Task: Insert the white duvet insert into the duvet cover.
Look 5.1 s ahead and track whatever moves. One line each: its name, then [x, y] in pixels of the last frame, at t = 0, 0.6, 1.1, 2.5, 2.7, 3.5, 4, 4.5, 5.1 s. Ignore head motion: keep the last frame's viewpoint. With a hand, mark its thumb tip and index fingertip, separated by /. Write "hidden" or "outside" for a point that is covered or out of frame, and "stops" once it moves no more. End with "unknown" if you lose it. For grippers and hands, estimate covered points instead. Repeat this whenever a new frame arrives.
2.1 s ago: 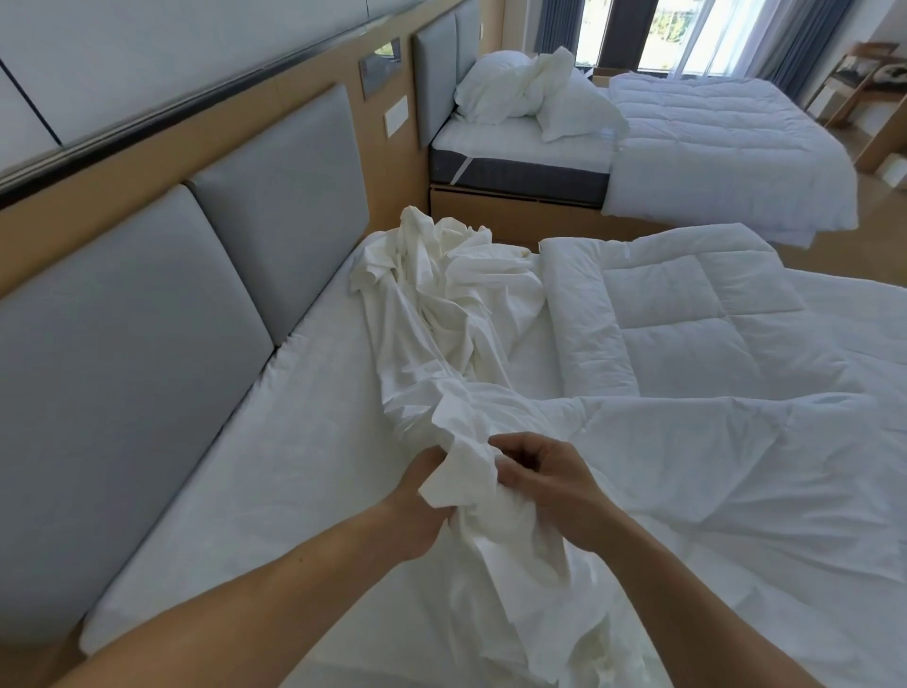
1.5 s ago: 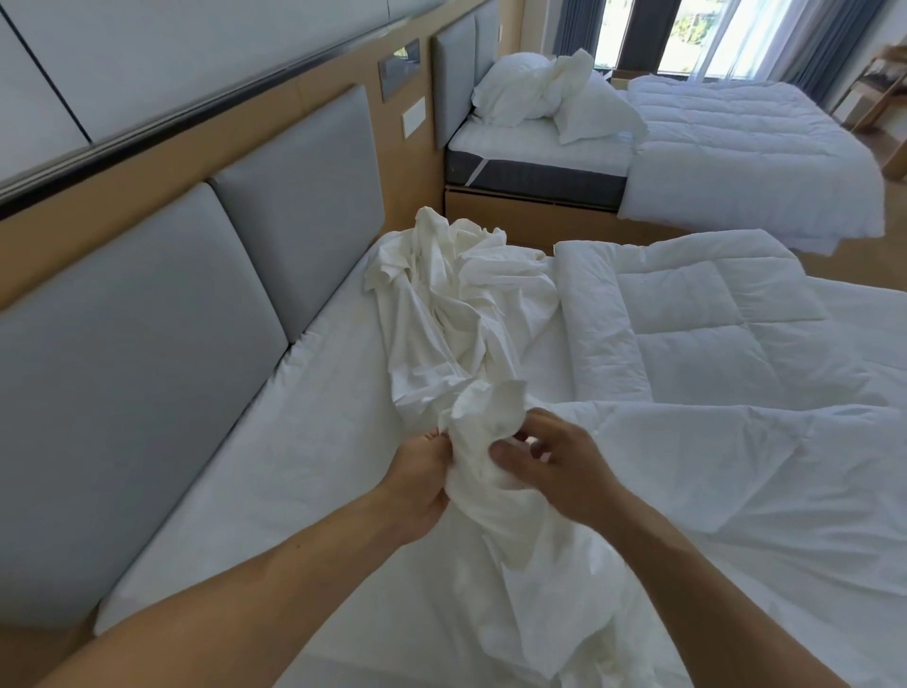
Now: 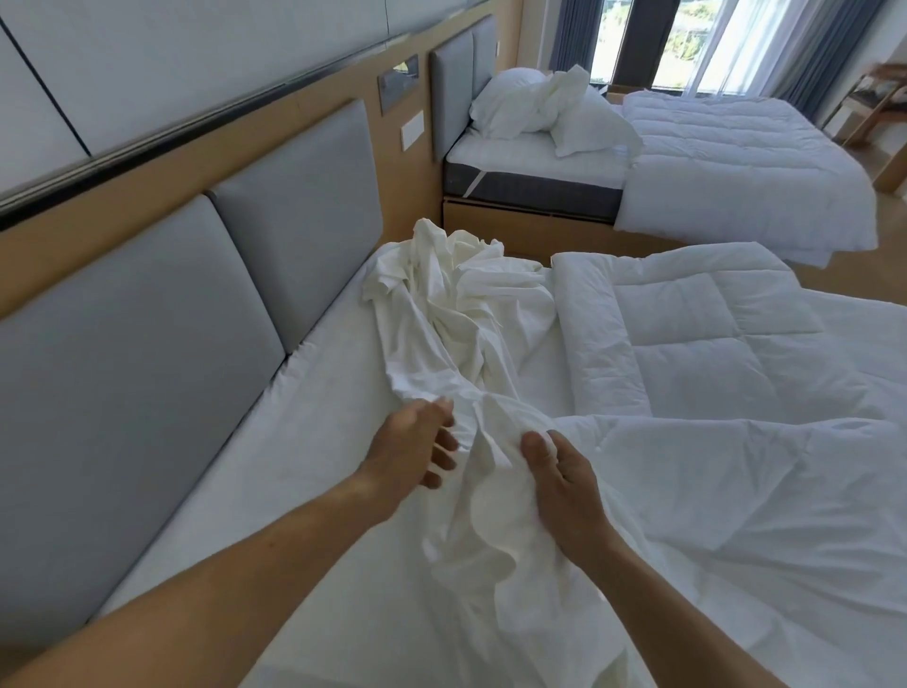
white duvet cover: [482, 426] [477, 434] [508, 452] [543, 520] [561, 526] [541, 516] [544, 513] [537, 495] [498, 481]
white quilted duvet insert: [744, 447] [756, 462] [839, 536] outside outside outside outside [890, 604] [836, 601]
left hand: [455, 402]/[456, 429] [477, 507]/[499, 495] [416, 391]/[433, 375] [356, 401]/[363, 394] [354, 423]/[362, 385] [357, 409]/[371, 387] [422, 416]/[458, 407] [447, 397]/[456, 362] [390, 367]/[412, 345]
right hand: [532, 431]/[525, 461] [521, 454]/[497, 475] [580, 552]/[656, 529] [611, 567]/[614, 571] [719, 509]/[727, 513] [554, 613]/[565, 559] [485, 638]/[555, 552] [550, 557]/[573, 552] [501, 624]/[536, 645]

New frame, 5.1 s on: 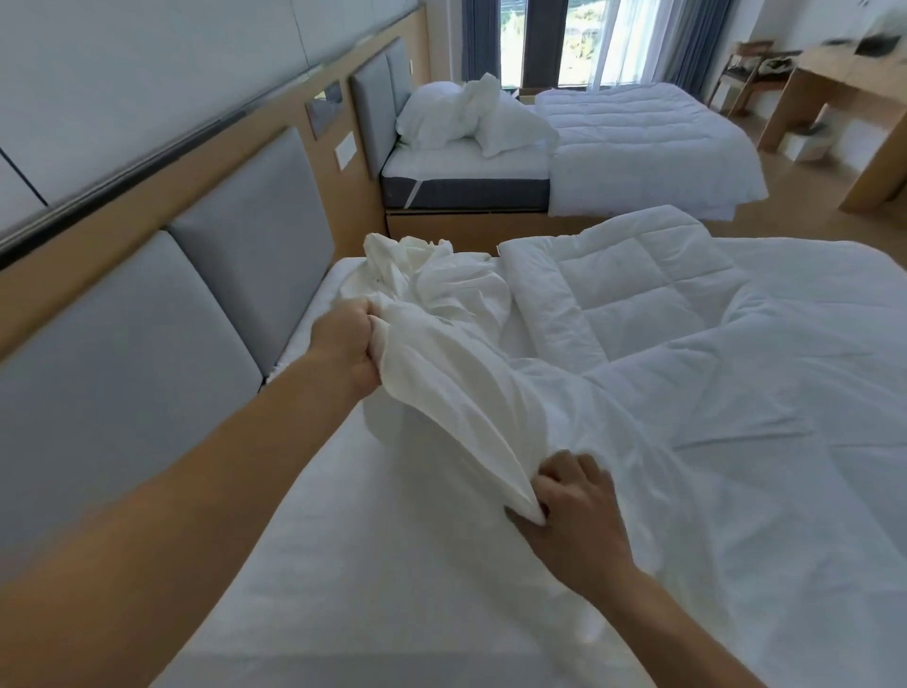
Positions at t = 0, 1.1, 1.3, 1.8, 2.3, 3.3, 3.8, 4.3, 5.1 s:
white duvet cover: [489, 404] [492, 413] [476, 424] [466, 440] [534, 436] [565, 445] [533, 432] [504, 463] [457, 458]
white quilted duvet insert: [737, 411] [734, 416] [743, 414] [707, 409] [776, 427] [815, 438] [756, 404] [716, 397] [574, 375]
left hand: [384, 326]/[397, 310] [399, 302]/[412, 278] [324, 344]/[329, 342] [342, 406]/[301, 389] [522, 431]/[520, 418] [487, 360]/[484, 358] [418, 402]/[420, 391] [385, 552]/[412, 533] [405, 567]/[401, 554]
right hand: [513, 525]/[544, 526] [541, 474]/[568, 465] [569, 483]/[594, 475] [523, 526]/[527, 518] [566, 502]/[581, 464] [671, 613]/[708, 553] [588, 523]/[593, 507] [603, 663]/[573, 617] [475, 622]/[465, 601]

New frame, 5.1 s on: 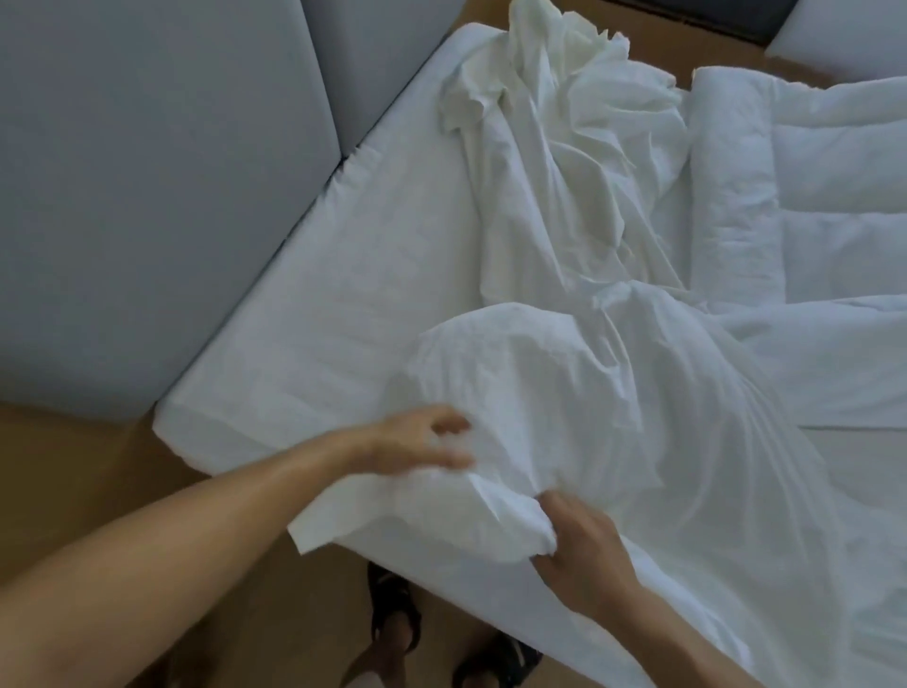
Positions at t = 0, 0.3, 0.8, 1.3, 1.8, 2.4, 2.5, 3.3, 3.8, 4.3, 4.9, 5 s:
white duvet cover: [581, 355] [572, 355] [571, 375] [527, 272] [479, 296] [487, 287] [495, 290] [577, 325] [585, 315] [617, 349] stops
white quilted duvet insert: [815, 305] [815, 305] [820, 322] [877, 292] [695, 290] [668, 263] [691, 264] [873, 291] [887, 290] outside outside outside
left hand: [477, 462]/[467, 435] [439, 399]/[432, 420] [448, 389]/[427, 406] [281, 104]/[266, 83] [319, 379]/[312, 353] [327, 389]/[314, 354] [335, 388]/[320, 353] [393, 419]/[381, 350] [415, 411]/[398, 343] [475, 350]/[457, 342] [501, 429]/[494, 389] [500, 436]/[493, 396]
right hand: [535, 544]/[533, 521] [551, 550]/[550, 541] [533, 582]/[528, 567] [384, 507]/[382, 457] [390, 347]/[383, 294] [535, 302]/[574, 282] [539, 304]/[561, 297] [688, 377]/[734, 342] [629, 331]/[633, 337] [769, 491]/[758, 517] [639, 381]/[661, 360] [660, 371]/[656, 381]

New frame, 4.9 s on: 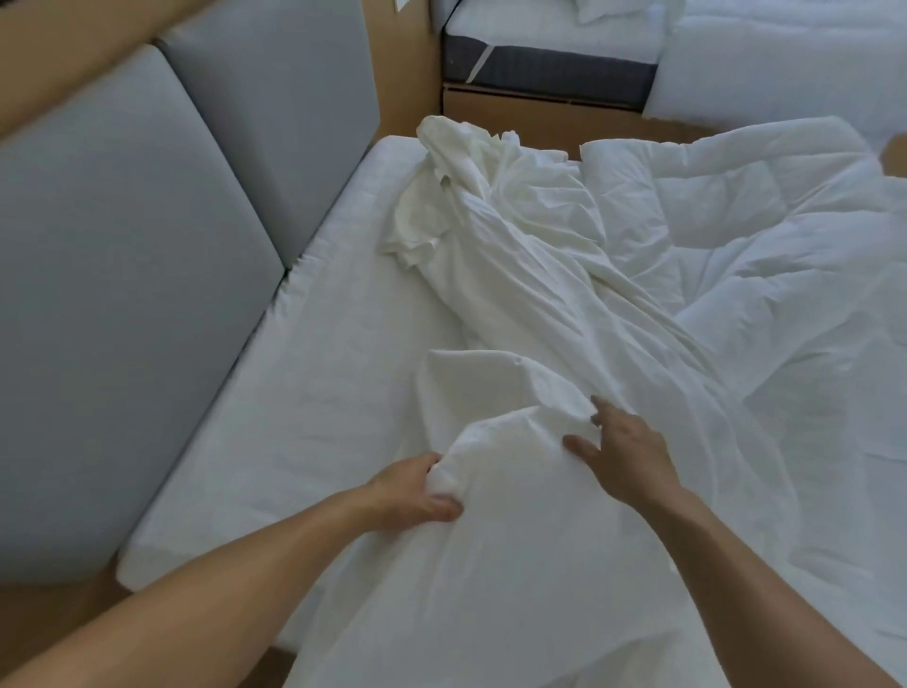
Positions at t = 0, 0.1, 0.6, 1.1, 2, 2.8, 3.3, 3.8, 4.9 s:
white duvet cover: [546, 411] [546, 412] [545, 423] [548, 406] [549, 388] [560, 362] [582, 352] [573, 340] [532, 331]
white quilted duvet insert: [794, 348] [791, 345] [810, 357] [778, 338] [758, 286] [788, 312] [815, 286] [782, 286] [722, 269]
left hand: [457, 511]/[448, 470] [456, 519]/[448, 477] [509, 511]/[490, 486] [423, 532]/[436, 517] [428, 522]/[432, 515] [561, 457]/[541, 440] [548, 374]/[524, 372] [580, 385]/[572, 414] [439, 401]/[453, 414]
right hand: [573, 438]/[591, 412] [589, 424]/[590, 433] [662, 512]/[659, 516] [566, 426]/[574, 436] [710, 432]/[724, 438] [621, 369]/[633, 383] [741, 406]/[743, 416] [620, 346]/[655, 317] [548, 368]/[564, 368]

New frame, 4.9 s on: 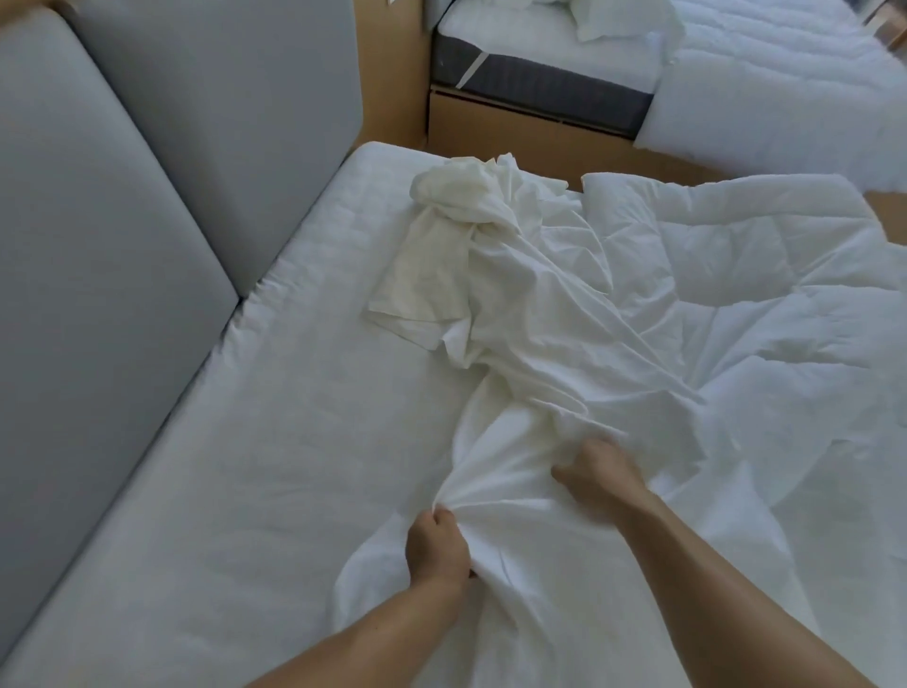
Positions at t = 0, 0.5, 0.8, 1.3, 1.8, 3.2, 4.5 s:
white duvet cover: [546, 418] [544, 409] [551, 408] [581, 382] [517, 387] [476, 386] [470, 540]
white quilted duvet insert: [794, 383] [748, 367] [762, 355] [831, 322] [801, 355] [682, 300] outside
left hand: [430, 506]/[446, 519] [518, 499]/[494, 507] [611, 530]/[591, 541] [629, 357]/[622, 352] [477, 278]/[488, 272] [312, 295]/[299, 300] [257, 609]/[192, 607]
right hand: [563, 466]/[579, 461] [591, 423]/[594, 388] [608, 427]/[622, 429] [729, 298]/[722, 340] [593, 383]/[672, 373] [698, 407]/[704, 418] [653, 678]/outside

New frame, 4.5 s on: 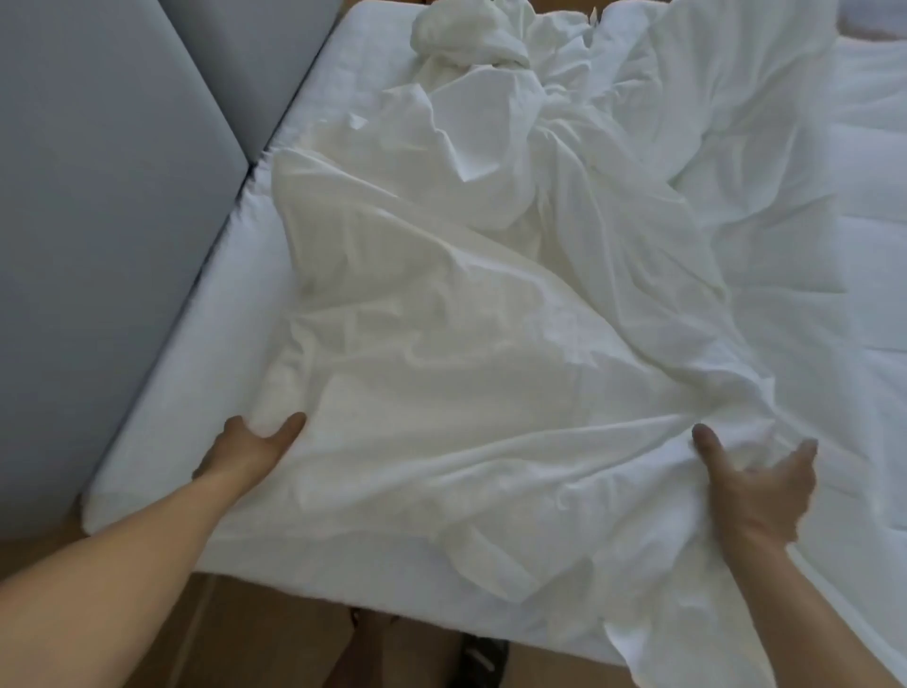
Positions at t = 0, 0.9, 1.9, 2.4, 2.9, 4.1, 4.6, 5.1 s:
white duvet cover: [503, 333] [450, 391] [481, 424] [584, 414] [643, 434] [795, 463] [798, 430] [807, 427]
left hand: [308, 410]/[250, 424] [282, 483]/[227, 423] [566, 661]/[600, 577] [582, 621]/[606, 607] [520, 560]/[544, 542] [704, 567]/[733, 535] outside/[802, 570] outside/[873, 608]
right hand: [691, 425]/[799, 445] [579, 564]/[629, 499] [747, 657]/[751, 658] [776, 622]/[688, 601] outside outside outside outside

